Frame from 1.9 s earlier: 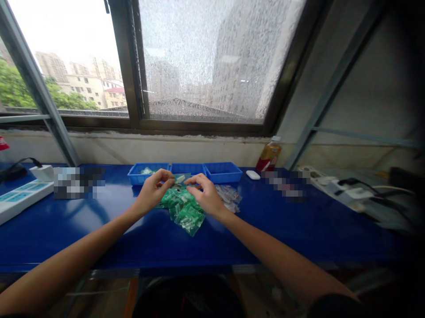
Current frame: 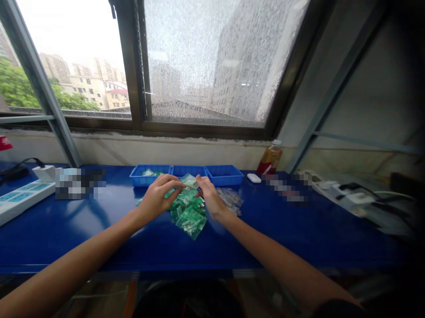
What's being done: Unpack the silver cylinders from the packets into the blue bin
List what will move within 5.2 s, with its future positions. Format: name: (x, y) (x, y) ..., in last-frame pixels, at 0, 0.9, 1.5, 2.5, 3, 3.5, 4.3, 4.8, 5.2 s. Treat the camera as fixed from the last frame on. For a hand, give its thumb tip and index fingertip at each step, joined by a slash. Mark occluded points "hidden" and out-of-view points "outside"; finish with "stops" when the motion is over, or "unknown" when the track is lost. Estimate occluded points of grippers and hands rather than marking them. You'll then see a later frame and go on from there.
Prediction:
green plastic packet: (189, 183) (154, 165) hidden hidden hidden hidden hidden hidden hidden
green plastic packet: hidden hidden hidden hidden hidden (178, 194) (182, 187) stops
left hand: (180, 190)/(184, 188) (153, 167)/(145, 156) (155, 179)/(163, 176) (173, 197)/(180, 190) (174, 207)/(178, 198) (180, 199)/(182, 193) (177, 188)/(181, 185) (174, 178)/(180, 195) (178, 190)/(184, 186)
right hand: (197, 178)/(191, 185) (191, 192)/(183, 181) (182, 214)/(178, 196) (191, 223)/(183, 209) (185, 212)/(182, 206) (183, 200)/(184, 202) (187, 188)/(189, 198) (192, 193)/(182, 186) (194, 178)/(190, 192)

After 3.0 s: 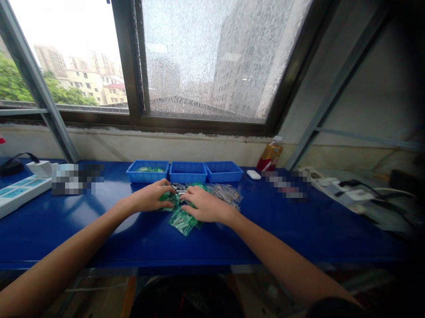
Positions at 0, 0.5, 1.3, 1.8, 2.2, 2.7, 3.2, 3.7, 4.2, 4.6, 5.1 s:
green plastic packet: hidden (176, 190) (180, 183) (181, 184) (182, 182) (176, 173) (155, 170) hidden hidden hidden hidden
green plastic packet: hidden hidden hidden hidden hidden hidden hidden (169, 188) (180, 188) (183, 183) (183, 184)
left hand: (172, 204)/(177, 194) (179, 195)/(180, 190) (175, 184)/(179, 181) (172, 174)/(179, 191) (176, 186)/(182, 182) (170, 174)/(167, 179) (151, 162)/(141, 150) (171, 194)/(170, 182) (182, 195)/(186, 179) (172, 172)/(180, 190) (176, 187)/(181, 186)
right hand: (183, 208)/(180, 202) (181, 197)/(182, 198) (186, 184)/(188, 194) (191, 189)/(180, 182) (193, 174)/(188, 188) (187, 188)/(178, 180) (183, 192)/(179, 186) (181, 196)/(178, 194) (187, 183)/(187, 185) (193, 181)/(191, 182) (192, 174)/(187, 189)

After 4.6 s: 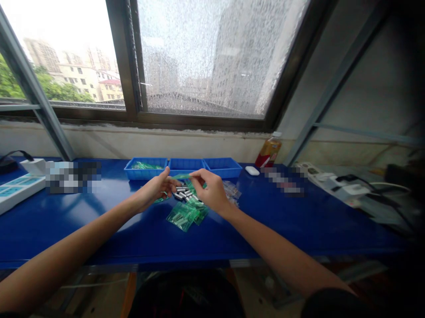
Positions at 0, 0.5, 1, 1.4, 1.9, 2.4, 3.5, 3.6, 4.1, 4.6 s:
green plastic packet: (182, 179) (182, 180) (177, 177) (183, 182) (170, 173) (150, 164) hidden hidden hidden hidden
green plastic packet: hidden hidden hidden hidden hidden hidden (181, 176) (182, 181) (178, 186) (178, 190)
left hand: (171, 169)/(179, 186) (174, 184)/(180, 183) (175, 175)/(174, 180) (183, 192)/(183, 190) (166, 168)/(160, 176) (141, 156)/(143, 163) (175, 178)/(173, 183) (176, 183)/(178, 184) (173, 171)/(180, 190) (180, 183)/(179, 194)
right hand: (192, 177)/(190, 179) (191, 171)/(186, 186) (187, 184)/(175, 178) (187, 175)/(182, 184) (182, 188)/(175, 181) (192, 179)/(190, 175) (184, 180)/(185, 188) (189, 172)/(185, 189) (181, 193)/(178, 183) (181, 198)/(181, 189)

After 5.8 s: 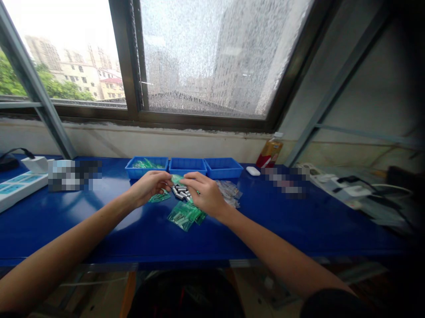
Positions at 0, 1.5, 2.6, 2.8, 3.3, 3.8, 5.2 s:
green plastic packet: (177, 180) (178, 189) (179, 180) (180, 176) (186, 182) (170, 163) hidden
green plastic packet: (144, 195) (144, 195) (144, 195) (144, 195) (144, 195) (144, 195) (186, 173)
left hand: (174, 176)/(173, 181) (172, 183)/(178, 193) (173, 170)/(180, 189) (177, 175)/(174, 184) (185, 193)/(187, 186) (167, 162)/(164, 165) (179, 176)/(182, 177)
right hand: (188, 185)/(178, 184) (182, 184)/(183, 187) (190, 182)/(180, 177) (191, 188)/(176, 183) (191, 177)/(190, 184) (187, 187)/(181, 181) (192, 170)/(188, 181)

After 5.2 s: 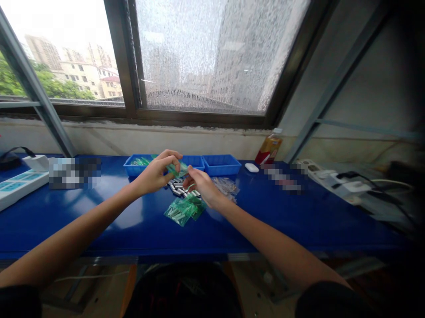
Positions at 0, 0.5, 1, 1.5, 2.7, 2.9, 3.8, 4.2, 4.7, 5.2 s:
green plastic packet: (178, 169) (180, 170) (188, 170) (180, 175) (130, 156) hidden hidden hidden hidden hidden
green plastic packet: (178, 212) (178, 212) (178, 212) (178, 212) (178, 212) (178, 212) (176, 201) (180, 180) (190, 171) (166, 156)
left hand: (175, 172)/(178, 173) (170, 160)/(180, 179) (181, 181)/(188, 176) (177, 171)/(175, 174) (128, 156)/(124, 152) unknown
right hand: (188, 166)/(184, 177) (192, 173)/(188, 174) (190, 168)/(187, 174) (185, 180)/(179, 177) (182, 183)/(179, 180) (181, 183)/(179, 179) (178, 205)/(169, 188) (190, 182)/(180, 182) (190, 168)/(187, 174) (189, 179)/(178, 174)

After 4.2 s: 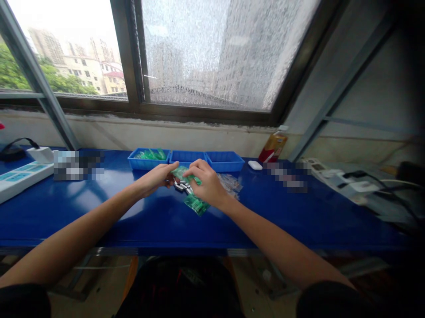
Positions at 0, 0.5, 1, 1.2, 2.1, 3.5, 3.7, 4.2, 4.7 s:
green plastic packet: (183, 174) (193, 166) (169, 150) (160, 148) hidden hidden hidden hidden hidden
green plastic packet: (197, 204) (197, 204) (197, 204) (197, 204) (193, 175) (164, 149) (161, 155) hidden hidden
left hand: (180, 162)/(180, 177) (188, 178)/(192, 171) (168, 149)/(166, 151) (162, 142)/(160, 135) (181, 160)/(182, 176) (161, 146)/(159, 141) (163, 154)/(163, 148) (166, 156)/(166, 154) (184, 176)/(185, 178)
right hand: (193, 177)/(183, 176) (194, 163)/(190, 168) (192, 173)/(181, 168) (192, 172)/(184, 168) (197, 175)/(194, 172) (199, 174)/(188, 170) (201, 175)/(190, 170) (196, 180)/(199, 171) (191, 181)/(197, 177)

